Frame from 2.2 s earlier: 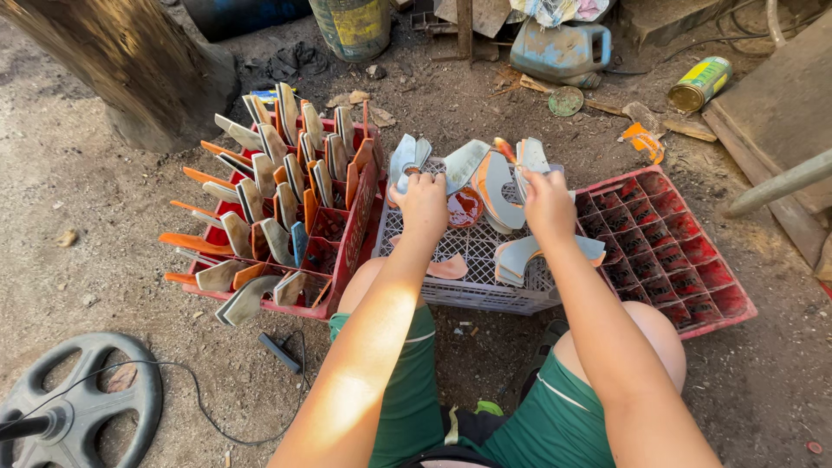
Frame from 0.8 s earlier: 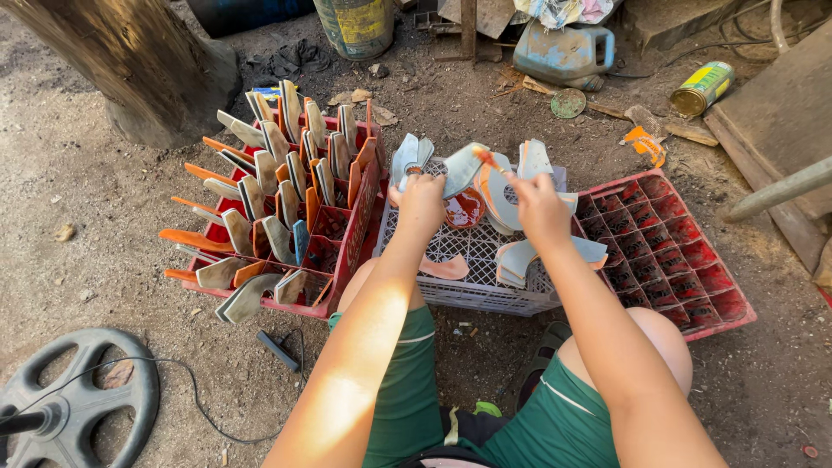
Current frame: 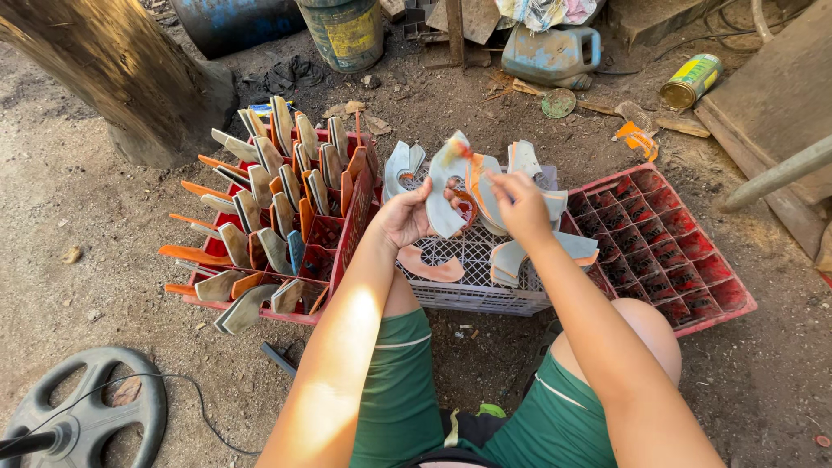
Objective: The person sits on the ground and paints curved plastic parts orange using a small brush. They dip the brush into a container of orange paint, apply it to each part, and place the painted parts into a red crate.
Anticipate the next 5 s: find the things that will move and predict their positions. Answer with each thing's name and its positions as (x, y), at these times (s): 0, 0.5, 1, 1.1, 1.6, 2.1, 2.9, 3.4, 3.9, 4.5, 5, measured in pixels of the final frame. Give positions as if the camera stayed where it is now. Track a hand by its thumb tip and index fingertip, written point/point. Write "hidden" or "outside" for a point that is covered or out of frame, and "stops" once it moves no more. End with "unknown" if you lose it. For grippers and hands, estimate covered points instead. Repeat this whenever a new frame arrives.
small blue and white brush: (478, 165) (483, 163) (475, 170) (497, 157) (512, 148) (463, 183) (505, 149) (503, 153) (527, 153) (539, 151) (525, 158)
gray curved plastic part: (439, 185) (433, 183) (434, 182) (438, 181) (436, 181) (437, 183) (435, 183) (431, 155) (453, 161) (515, 210) (509, 213)
left hand: (425, 177)/(451, 182) (416, 176)/(442, 182) (419, 174)/(446, 179) (421, 177)/(448, 182) (420, 176)/(448, 182) (424, 176)/(447, 181) (419, 178)/(444, 184) (430, 171)/(444, 154) (457, 176)/(467, 172) (470, 239)/(489, 191) (466, 247)/(481, 214)
right hand: (492, 189)/(488, 174) (498, 192)/(491, 179) (499, 190)/(489, 177) (513, 176)/(507, 162) (524, 176)/(520, 159) (501, 194)/(484, 183) (522, 179)/(518, 166) (485, 176)/(480, 198) (488, 175)/(493, 183) (527, 194)/(530, 196) (516, 194)/(519, 204)

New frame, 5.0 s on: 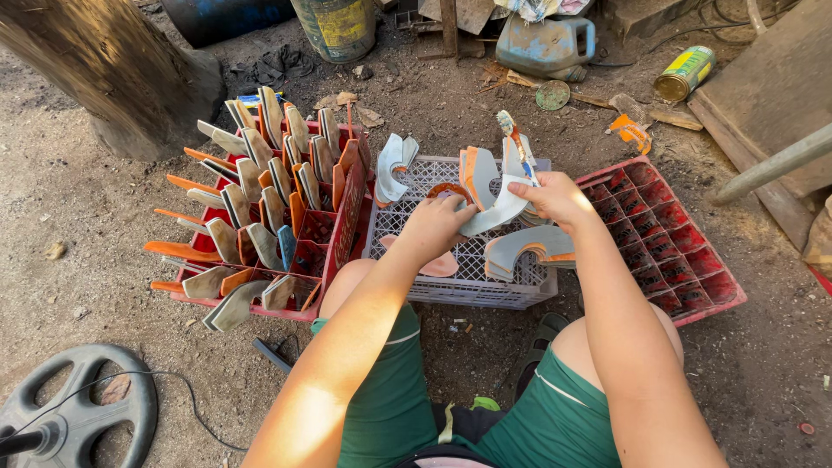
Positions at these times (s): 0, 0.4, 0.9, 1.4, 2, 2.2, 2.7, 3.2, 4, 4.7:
small blue and white brush: (520, 149) (495, 198) (500, 199) (489, 206) (489, 202) (468, 208) (491, 184) (464, 202) (496, 187) (511, 175)
gray curved plastic part: (504, 205) (459, 192) (463, 199) (468, 203) (436, 184) (434, 185) (428, 181) (436, 181) (461, 203) (449, 188)
left hand: (461, 240)/(476, 206) (431, 219)/(434, 204) (431, 218)/(438, 204) (431, 217)/(446, 201) (407, 209)/(416, 195) (404, 208)/(412, 198) (400, 205)/(407, 197) (405, 203)/(417, 189) (414, 211)/(434, 201) (418, 215)/(428, 192)
right hand: (511, 187)/(515, 196) (509, 211)/(511, 215) (508, 215)/(510, 216) (507, 210)/(510, 208) (503, 210)/(516, 200) (476, 215)/(485, 210) (497, 192)/(508, 178) (479, 210)/(485, 205) (509, 199)/(510, 193) (516, 184)/(521, 180)

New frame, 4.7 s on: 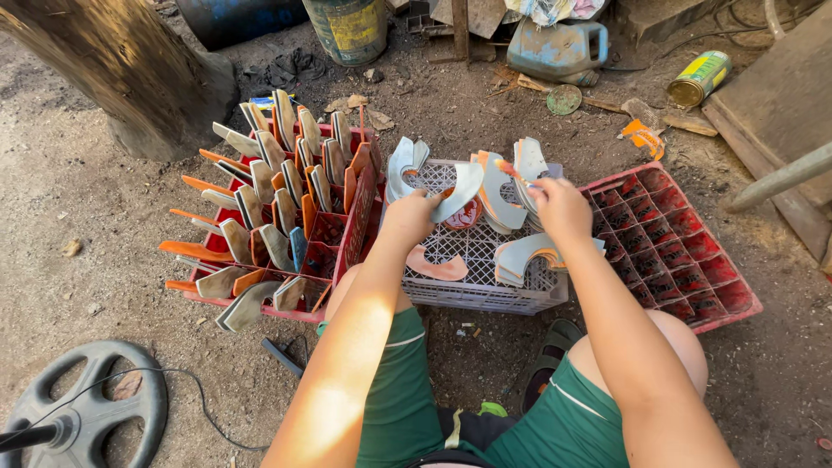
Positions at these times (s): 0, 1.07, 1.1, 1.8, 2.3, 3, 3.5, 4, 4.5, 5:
small blue and white brush: (523, 182) (481, 169) (489, 161) (479, 208) (485, 163) (497, 157) (515, 159) (482, 168) (506, 160) (505, 159)
gray curved plastic part: (460, 194) (443, 170) (443, 169) (421, 167) (438, 169) (433, 165) (433, 164) (439, 174) (428, 167) (423, 162)
left hand: (429, 220)/(439, 197) (431, 179)/(455, 180) (432, 180)/(455, 181) (410, 173)/(430, 173) (427, 184)/(448, 184) (419, 178)/(444, 176) (415, 177)/(443, 174) (424, 184)/(449, 187) (412, 181)/(440, 178) (405, 174)/(433, 171)
right hand: (528, 191)/(532, 187) (493, 183)/(495, 176) (494, 182)/(496, 175) (487, 215)/(495, 214) (487, 183)/(491, 180) (499, 176)/(501, 170) (515, 173)/(520, 166) (497, 179)/(500, 166) (512, 176)/(519, 173) (521, 173)/(521, 166)

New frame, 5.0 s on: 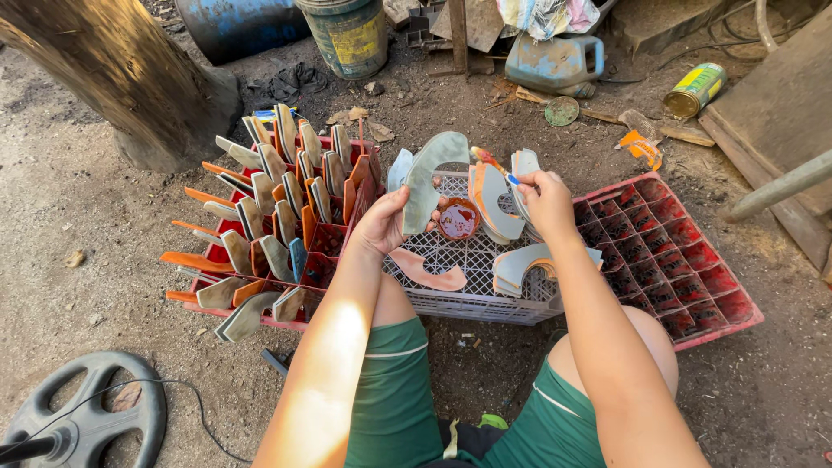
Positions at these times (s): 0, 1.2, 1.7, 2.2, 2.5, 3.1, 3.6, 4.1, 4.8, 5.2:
small blue and white brush: (502, 172) (464, 224) (426, 240) (331, 256) stops
gray curved plastic part: (421, 174) (424, 183) (399, 180) (359, 209) (339, 211) (332, 220) (327, 222) (317, 229) stops
left hand: (403, 186)/(432, 183) (413, 194)/(435, 195) (392, 183)/(396, 175) (335, 208)/(347, 195) (307, 214)/(327, 197) (304, 224)/(321, 217) (349, 256)/(344, 254) (351, 253)/(349, 253) stops
right hand: (519, 184)/(519, 177) (473, 219)/(495, 226) (447, 198)/(456, 190) (358, 187)/(363, 173) (329, 188)/(333, 181) (313, 196)/(317, 190) (305, 209)/(309, 199) (295, 220)/(298, 209) (299, 221)/(302, 215) (299, 221)/(303, 204)

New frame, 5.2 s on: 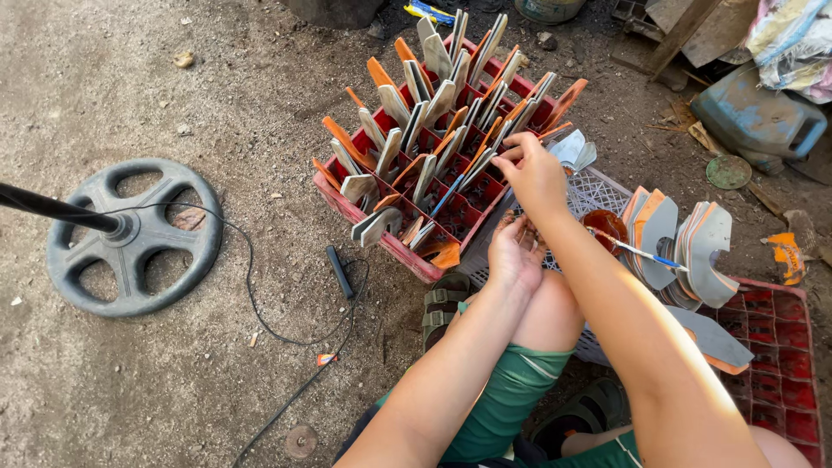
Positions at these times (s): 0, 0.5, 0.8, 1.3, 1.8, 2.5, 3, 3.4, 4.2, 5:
small blue and white brush: (637, 251) (676, 253) (692, 254) (738, 264) (789, 289) (792, 266) (796, 279) (746, 281) (829, 269) (809, 281)
pinkish-orange curved plastic part: (576, 295) (576, 295) (558, 279) (564, 282) (723, 180) (662, 191) (656, 189) (666, 191) (667, 197) (680, 212)
left hand: (519, 219)/(516, 215) (561, 234)/(572, 220) (525, 258)/(549, 235) (547, 245)/(553, 234) (635, 186)/(620, 164) (612, 206)/(616, 179) (603, 202)/(610, 179) (618, 190)/(612, 178) (629, 188)/(615, 181) (631, 188)/(635, 188)
right hand: (498, 163)/(511, 147) (649, 263)/(656, 252) (651, 265)/(656, 258) (681, 261)/(679, 251) (712, 276)/(703, 263) (714, 273)/(713, 258) (701, 275)/(711, 258) (681, 280)/(678, 270) (714, 262)/(715, 255) (706, 262)/(710, 256)

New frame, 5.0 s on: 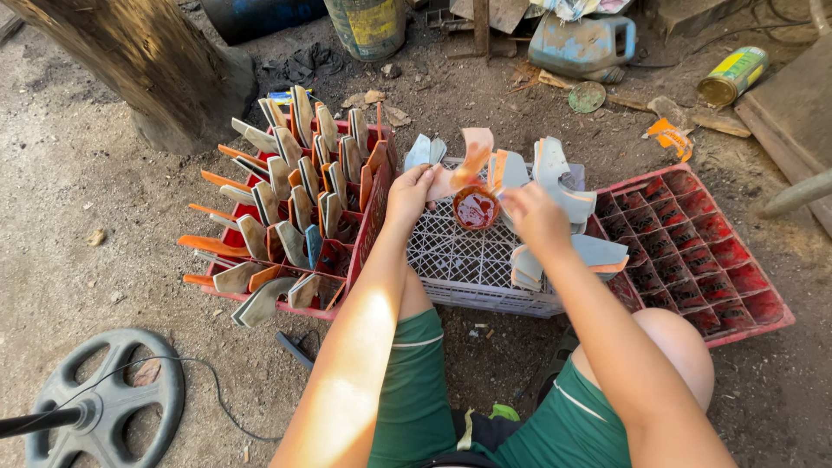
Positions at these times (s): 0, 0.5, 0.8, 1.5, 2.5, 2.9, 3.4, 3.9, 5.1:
small blue and white brush: (491, 192) (507, 180) (518, 176) (522, 178) (514, 176) (506, 187) (527, 176) (521, 163) (501, 173)
pinkish-orange curved plastic part: (465, 172) (471, 185) (481, 190) (473, 185) (462, 176) (462, 167) (455, 158) (436, 149) (455, 155)
left hand: (432, 170)/(440, 167) (438, 175)/(447, 174) (443, 183)/(451, 181) (433, 178)/(443, 181) (438, 173)/(441, 178) (449, 202)/(428, 170) (445, 185)/(424, 174) (442, 174)/(446, 194) (459, 187)/(457, 203)
right hand: (510, 198)/(511, 191) (525, 190)/(530, 181) (531, 187)/(535, 179) (532, 195)/(536, 187) (518, 195)/(521, 189) (517, 198)/(514, 199) (535, 175)/(523, 178) (522, 180)/(521, 174) (517, 187)/(520, 181)

